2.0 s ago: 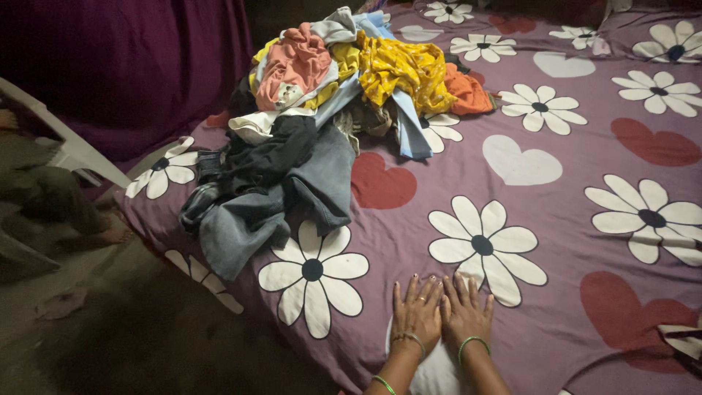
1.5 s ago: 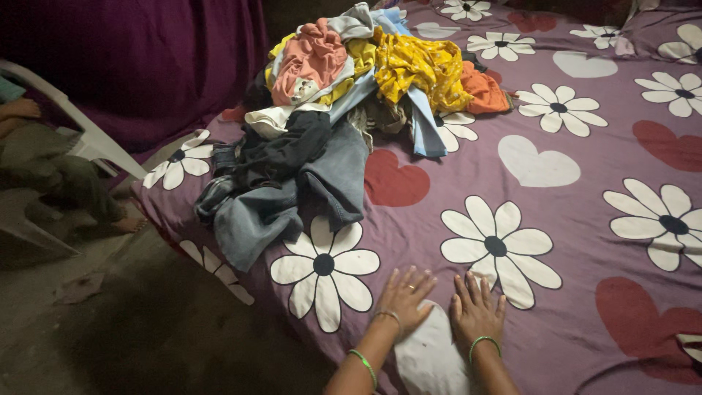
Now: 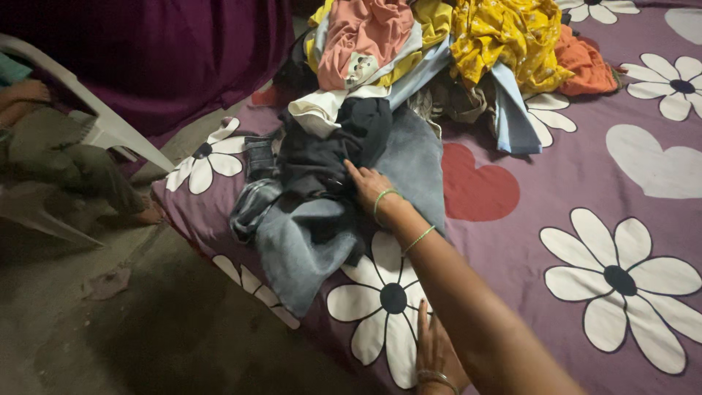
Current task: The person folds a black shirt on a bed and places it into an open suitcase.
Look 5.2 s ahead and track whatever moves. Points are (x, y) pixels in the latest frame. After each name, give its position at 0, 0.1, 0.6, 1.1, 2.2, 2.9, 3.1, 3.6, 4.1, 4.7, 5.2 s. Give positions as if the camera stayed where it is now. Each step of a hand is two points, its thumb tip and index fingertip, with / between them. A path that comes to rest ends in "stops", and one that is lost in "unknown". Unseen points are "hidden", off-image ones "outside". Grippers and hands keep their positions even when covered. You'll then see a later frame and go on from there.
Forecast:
black shirt: (332, 151) (342, 153) (382, 235) (435, 292) outside outside outside outside outside (672, 339) (661, 329)
left hand: (467, 336)/(461, 298) (459, 336)/(453, 298) (453, 350)/(423, 312) outside/(523, 380) outside outside outside/(611, 390) outside (605, 262)/(597, 235) (529, 367)/(536, 325) (497, 318)/(499, 316)
right hand: (360, 192)/(347, 161) (368, 195)/(362, 188) (438, 303)/(440, 299) outside outside outside outside outside/(606, 394) outside outside outside

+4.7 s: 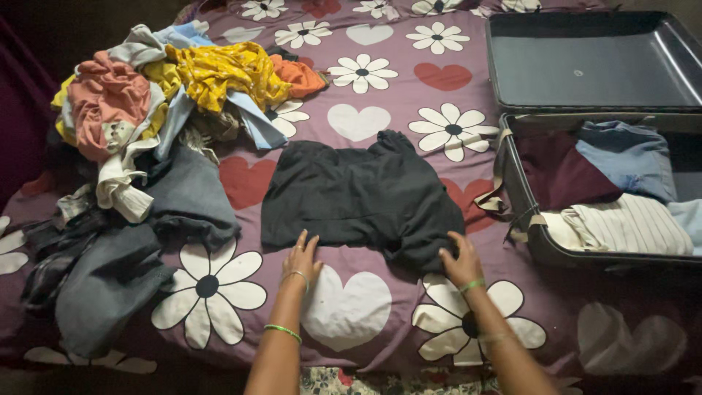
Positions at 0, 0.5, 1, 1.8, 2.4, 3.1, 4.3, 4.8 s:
black shirt: (362, 201) (360, 199) (390, 212) (367, 234) (353, 241) (361, 261) (361, 262) (366, 253)
left hand: (321, 265)/(316, 237) (303, 249)/(305, 248) (319, 245)/(302, 224) (243, 285)/(244, 278) (341, 271)/(338, 249) (346, 260)/(344, 256) (341, 248)/(330, 229) (342, 249)/(332, 230)
right hand: (442, 252)/(451, 234) (434, 247)/(425, 239) (512, 220)/(510, 205) (431, 351)/(429, 349) (445, 244)/(457, 226) (488, 313)/(484, 298) (460, 135)/(475, 139) (351, 245)/(348, 220)

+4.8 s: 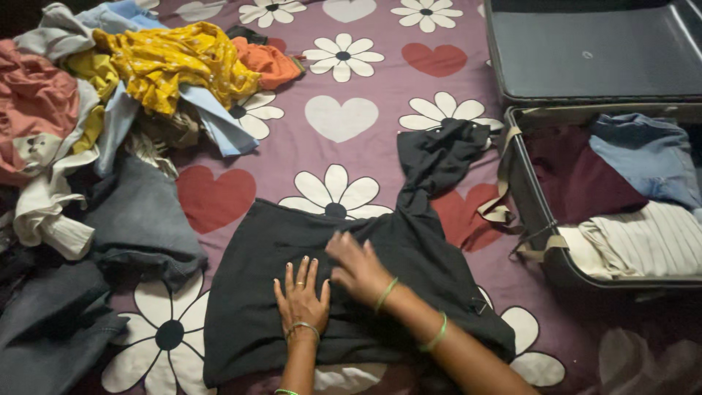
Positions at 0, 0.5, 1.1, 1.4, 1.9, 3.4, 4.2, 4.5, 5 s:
black shirt: (356, 287) (356, 287) (357, 286) (350, 287) (350, 286) (377, 297) (389, 300) stops
left hand: (326, 283)/(313, 259) (324, 281)/(310, 258) (321, 278)/(307, 256) (320, 279)/(307, 257) (320, 279)/(308, 256) (375, 319)/(361, 291) (319, 362)/(314, 340) (278, 362)/(282, 339) (235, 383)/(246, 361)
right hand: (336, 279)/(332, 249) (470, 208)/(468, 203) (453, 267)/(454, 264) (448, 290)/(437, 279) (432, 252)/(434, 246) (490, 335)/(509, 309) (511, 354)/(512, 346) outside/(470, 384) outside

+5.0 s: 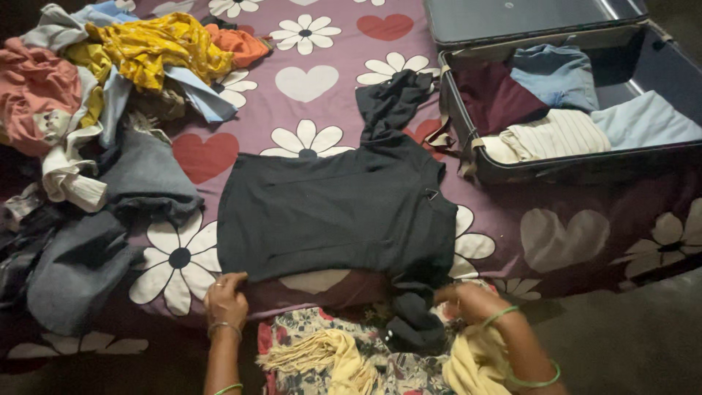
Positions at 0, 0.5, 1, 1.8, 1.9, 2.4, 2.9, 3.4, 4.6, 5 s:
black shirt: (349, 211) (336, 210) (342, 212) (339, 209) (337, 212) (341, 210) (337, 188) (332, 191) (341, 189) (340, 193)
left hand: (236, 294)/(242, 276) (233, 275)/(215, 276) (258, 277)/(234, 258) (234, 284)/(219, 286) (235, 284)/(224, 288) (237, 281)/(227, 283) (221, 233)/(216, 234) (300, 231)/(300, 220) (242, 236)/(236, 224) (248, 220)/(242, 205)
right hand: (445, 310)/(435, 298) (427, 248)/(423, 226) (428, 301)/(429, 293) (411, 310)/(421, 300) (404, 335)/(412, 314) (456, 275)/(452, 267) (420, 160)/(427, 151) (424, 186)/(421, 179) (472, 208)/(475, 205) (462, 256)/(461, 247)

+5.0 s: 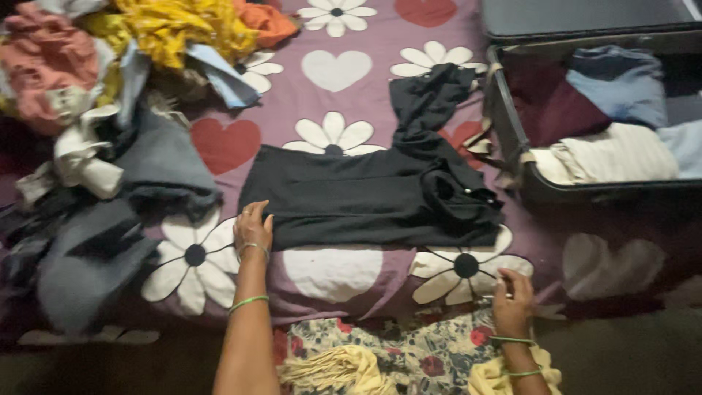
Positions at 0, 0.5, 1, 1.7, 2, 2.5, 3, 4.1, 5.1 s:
left hand: (272, 217)/(267, 201) (430, 254)/(440, 229) (430, 248)/(435, 224) (428, 247)/(431, 222) (428, 247)/(432, 222) (432, 250)/(435, 225) (432, 249)/(434, 224) (429, 264)/(433, 243) (354, 206)/(347, 190)
right hand: (503, 279)/(503, 269) (481, 193)/(485, 184) (484, 104)/(485, 97) (450, 197)/(456, 190) (476, 170)/(479, 165) (446, 147)/(454, 152) (445, 119)/(452, 108) (465, 244)/(464, 224) (447, 242)/(442, 232)

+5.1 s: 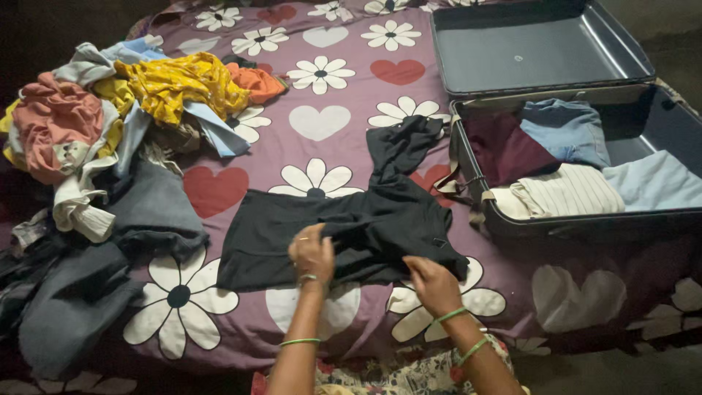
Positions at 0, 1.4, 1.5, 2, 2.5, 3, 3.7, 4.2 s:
left hand: (328, 239)/(320, 224) (333, 215)/(329, 213) (332, 209)/(328, 205) (316, 247)/(307, 237) (288, 242)/(291, 243) (294, 253)/(298, 244) (315, 245)/(308, 226) (307, 247)/(299, 228)
right hand: (413, 269)/(409, 260) (433, 254)/(435, 249) (435, 254)/(435, 248) (429, 258)/(432, 245) (426, 260)/(425, 250) (434, 260)/(431, 251) (412, 253)/(414, 234) (413, 252)/(414, 234)

